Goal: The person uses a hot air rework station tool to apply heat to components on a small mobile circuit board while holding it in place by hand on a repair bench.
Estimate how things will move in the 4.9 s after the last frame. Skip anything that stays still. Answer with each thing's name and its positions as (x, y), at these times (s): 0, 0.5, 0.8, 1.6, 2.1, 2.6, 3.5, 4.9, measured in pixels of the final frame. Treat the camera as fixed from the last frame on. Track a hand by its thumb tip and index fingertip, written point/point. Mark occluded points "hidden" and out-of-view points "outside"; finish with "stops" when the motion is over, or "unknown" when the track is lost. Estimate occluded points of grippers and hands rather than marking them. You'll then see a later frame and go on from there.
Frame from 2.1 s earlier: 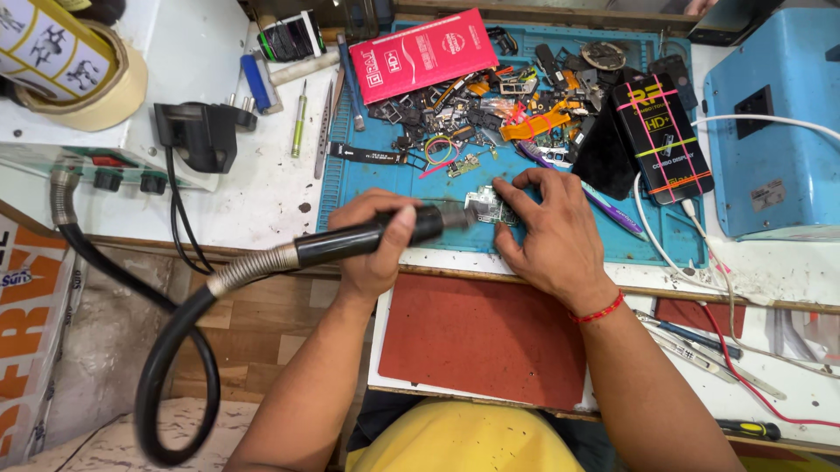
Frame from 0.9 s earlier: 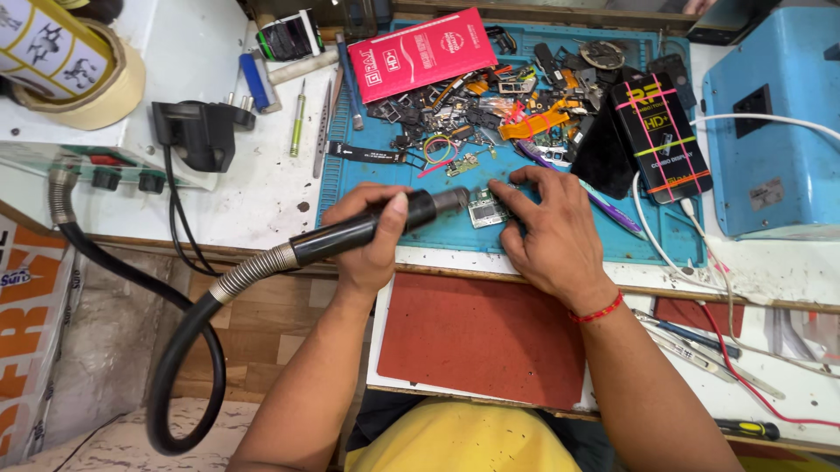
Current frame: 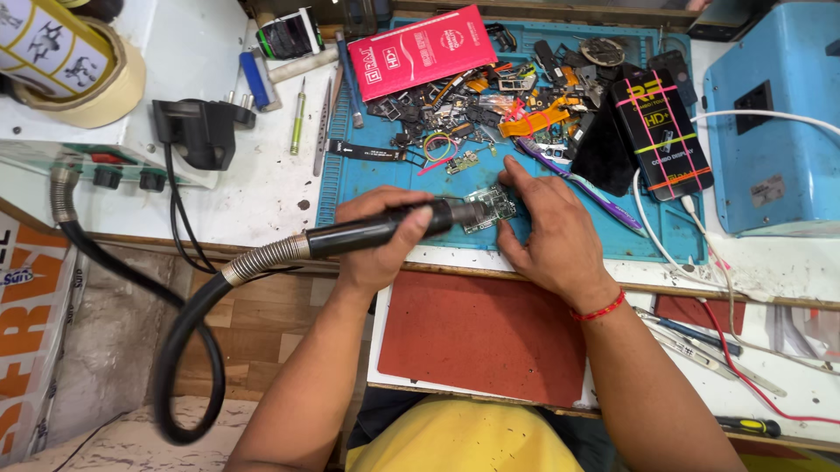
black hot air gun with hose: (379, 229) (368, 226) (374, 232) (345, 235) (348, 236) (352, 232) (341, 237) (347, 233)
left hand: (423, 206)/(420, 193) (414, 206)/(415, 193) (417, 209)/(416, 198) (385, 212)/(388, 205) (393, 212)/(392, 202) (395, 213)/(393, 200) (390, 216)/(393, 209) (395, 210)/(392, 201)
right hand: (503, 226)/(509, 158) (503, 224)/(507, 164) (500, 226)/(495, 181) (501, 228)/(492, 187) (502, 228)/(492, 185) (504, 229)/(494, 188) (503, 237)/(491, 198) (503, 239)/(489, 200)

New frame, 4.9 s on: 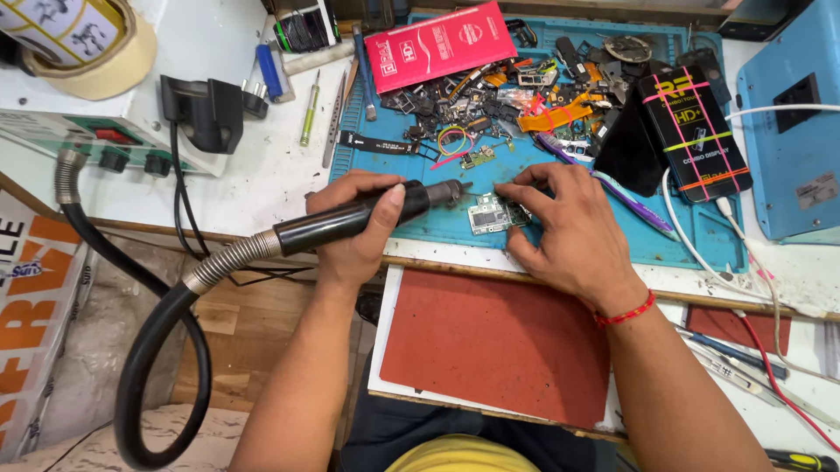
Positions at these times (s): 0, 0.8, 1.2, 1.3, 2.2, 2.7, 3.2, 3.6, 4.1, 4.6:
left hand: (402, 194)/(399, 186) (398, 195)/(397, 186) (401, 206)/(398, 193) (403, 213)/(401, 197) (400, 218)/(398, 202) (403, 209)/(398, 192) (404, 220)/(405, 205) (409, 217)/(409, 202) (406, 214)/(405, 200) (416, 220)/(412, 201)

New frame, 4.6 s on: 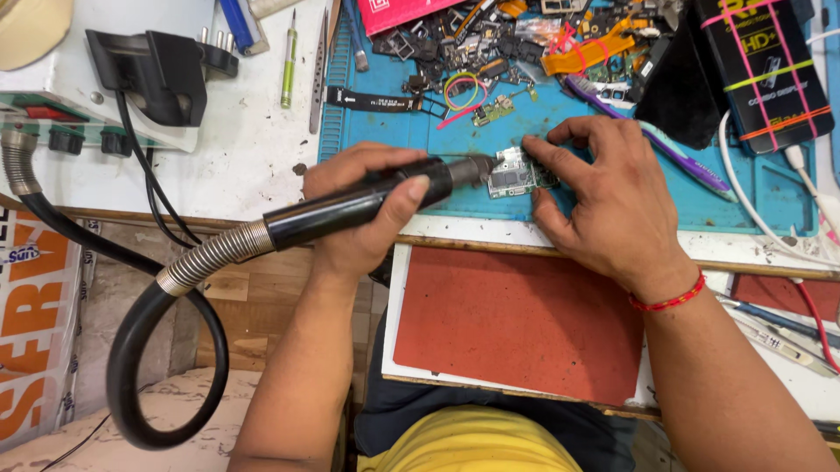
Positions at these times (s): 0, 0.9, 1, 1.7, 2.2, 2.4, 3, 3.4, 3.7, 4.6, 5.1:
black hot air gun with hose: (360, 205) (360, 215) (357, 204) (357, 211) (363, 192) (358, 191) (355, 198) (340, 204) (347, 200) (353, 211) (347, 197)
left hand: (425, 192)/(420, 166) (422, 200)/(418, 172) (422, 194)/(418, 167) (419, 192)/(417, 170) (425, 181)/(421, 160) (422, 181)/(420, 161) (407, 171)/(412, 156) (394, 171)/(400, 159) (404, 178)/(403, 163) (404, 183)/(406, 163) (401, 175)/(405, 160)

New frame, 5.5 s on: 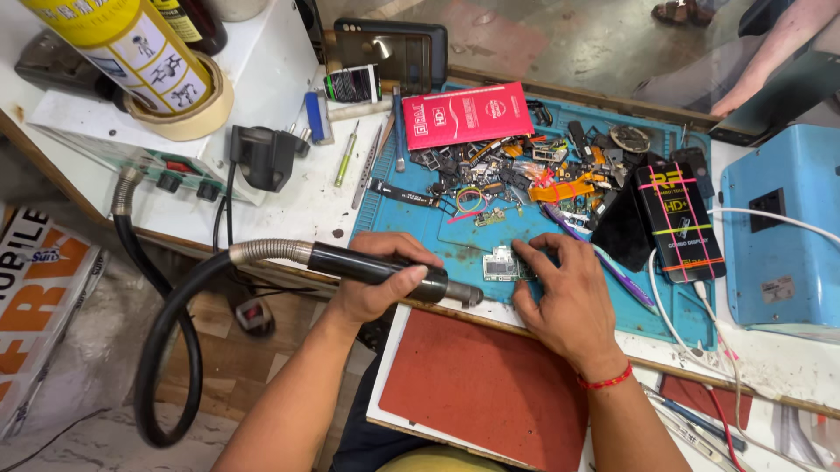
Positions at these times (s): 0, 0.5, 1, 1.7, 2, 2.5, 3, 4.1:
left hand: (422, 268)/(428, 262) (422, 254)/(428, 248) (433, 258)/(434, 247) (432, 252)/(431, 233) (433, 256)/(434, 241) (433, 250)/(432, 234) stops
right hand: (521, 285)/(517, 245) (520, 282)/(516, 241) (520, 283)/(516, 242) (518, 282)/(524, 229) (517, 282)/(522, 229) (517, 279)/(521, 230) (516, 279)/(521, 232) (525, 276)/(516, 239)

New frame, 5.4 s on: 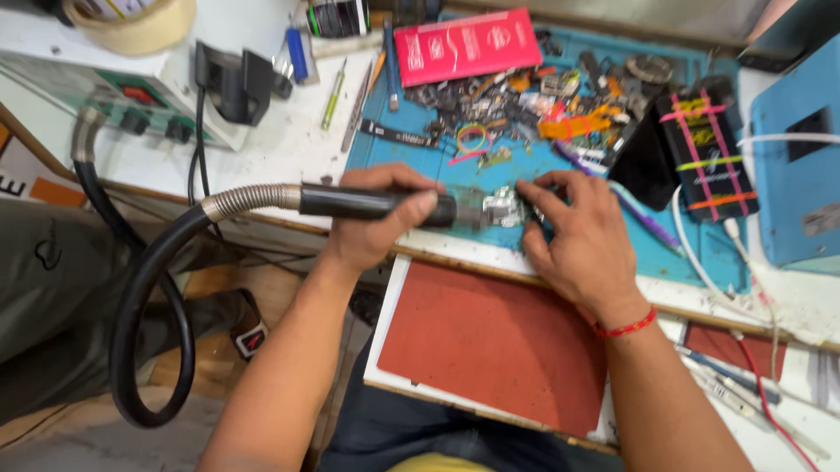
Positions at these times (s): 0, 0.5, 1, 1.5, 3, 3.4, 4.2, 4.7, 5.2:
black hot air gun with hose: (379, 206) (381, 208) (381, 206) (379, 199) (378, 202) (361, 196) (385, 214) (374, 202) (366, 197)
left hand: (427, 198)/(432, 192) (428, 204)/(432, 193) (434, 200)/(438, 192) (432, 194)/(436, 187) (423, 190)/(428, 187) (416, 185)/(424, 181) (432, 200)/(436, 191) (425, 186)/(429, 177) (418, 183)/(423, 177)

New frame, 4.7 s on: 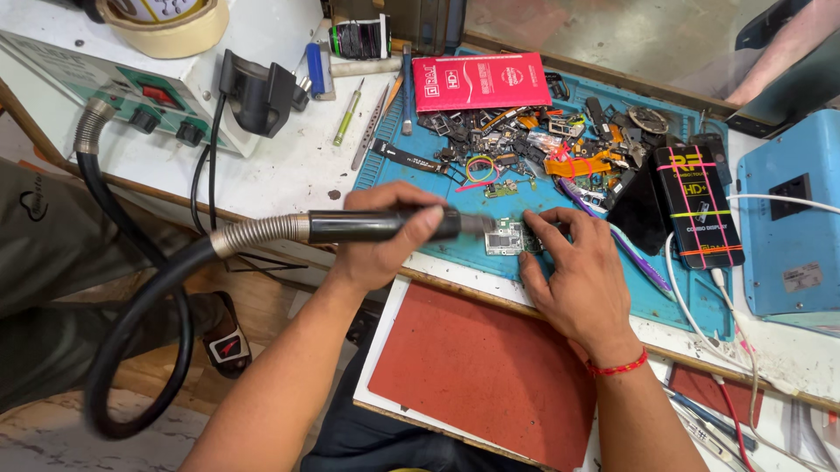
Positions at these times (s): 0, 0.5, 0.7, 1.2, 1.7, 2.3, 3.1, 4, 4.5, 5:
black hot air gun with hose: (385, 226) (377, 219) (381, 227) (382, 223) (376, 223) (385, 239) (369, 210) (381, 213) (385, 224) (381, 221)

